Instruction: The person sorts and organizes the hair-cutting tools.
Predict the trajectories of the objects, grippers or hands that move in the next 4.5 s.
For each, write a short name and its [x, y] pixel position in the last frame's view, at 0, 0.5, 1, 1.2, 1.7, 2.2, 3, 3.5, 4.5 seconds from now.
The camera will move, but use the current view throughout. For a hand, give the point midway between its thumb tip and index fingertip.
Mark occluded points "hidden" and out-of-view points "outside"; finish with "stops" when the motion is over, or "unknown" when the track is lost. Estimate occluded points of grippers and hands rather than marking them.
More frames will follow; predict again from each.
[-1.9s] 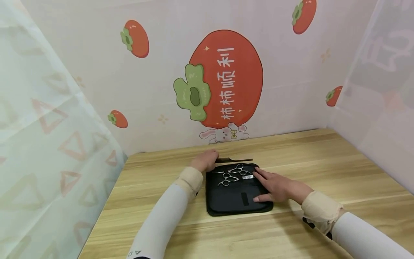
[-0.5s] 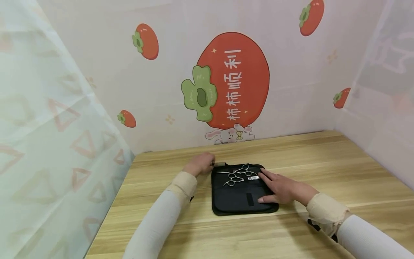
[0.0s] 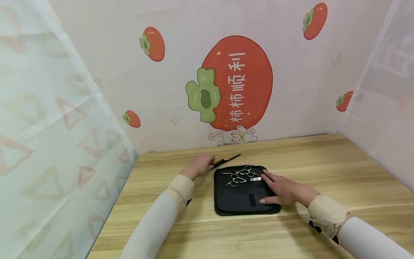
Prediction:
black tail comb: [221, 162] [216, 165] [217, 171] [222, 175] [231, 181] [241, 184] [262, 188] [279, 190] [279, 195]
left hand: [209, 167] [204, 170] [205, 175] [208, 179] [217, 185] [229, 185] [226, 192] [225, 189] unknown
right hand: [259, 189] [259, 188] [258, 188] [259, 187] [256, 182] [246, 186] [268, 192] [285, 193] [287, 199]

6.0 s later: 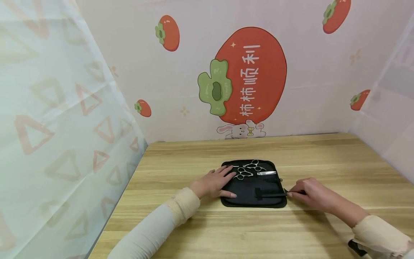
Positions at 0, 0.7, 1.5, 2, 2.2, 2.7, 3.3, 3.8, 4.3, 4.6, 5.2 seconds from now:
black tail comb: [283, 194] [279, 193] [275, 193] [268, 194] [262, 194] [257, 195] [253, 193] stops
right hand: [286, 195] [282, 197] [303, 198] [295, 197] [289, 196] [278, 192] [268, 193] [271, 195] [276, 196] stops

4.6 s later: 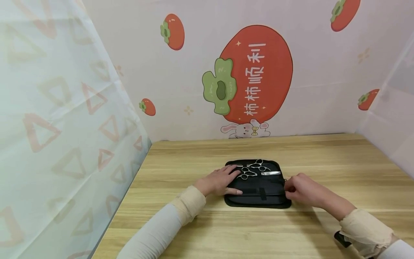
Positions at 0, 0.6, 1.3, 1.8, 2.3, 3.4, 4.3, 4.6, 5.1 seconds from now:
right hand: [285, 196] [283, 196] [282, 196] [280, 193] [280, 188] [272, 162] [271, 161] [271, 160] [273, 159]

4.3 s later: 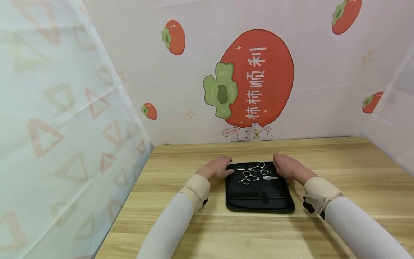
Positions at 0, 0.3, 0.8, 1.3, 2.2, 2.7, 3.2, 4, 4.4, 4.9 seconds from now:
black zippered tool case: [259, 187] [258, 187] [258, 187] [259, 189] [260, 196] [261, 200] stops
left hand: [230, 167] [230, 169] [231, 168] [231, 170] [231, 181] [231, 193] [231, 202] [235, 210] stops
right hand: [273, 164] [273, 163] [275, 162] [279, 167] [285, 185] [288, 200] [292, 208] [291, 192] [287, 192] [291, 194]

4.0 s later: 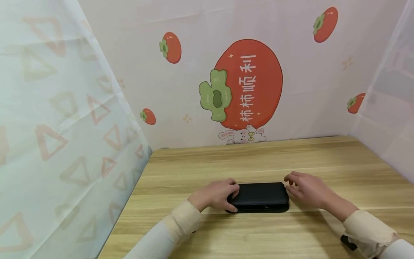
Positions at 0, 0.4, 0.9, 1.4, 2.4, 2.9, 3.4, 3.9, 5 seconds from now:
left hand: [232, 206] [233, 206] [234, 205] [234, 205] [234, 207] [235, 207] [235, 208] [235, 207] [255, 220]
right hand: [283, 188] [280, 188] [283, 190] [290, 194] [295, 214] [287, 220] [270, 222] [260, 222] [258, 215]

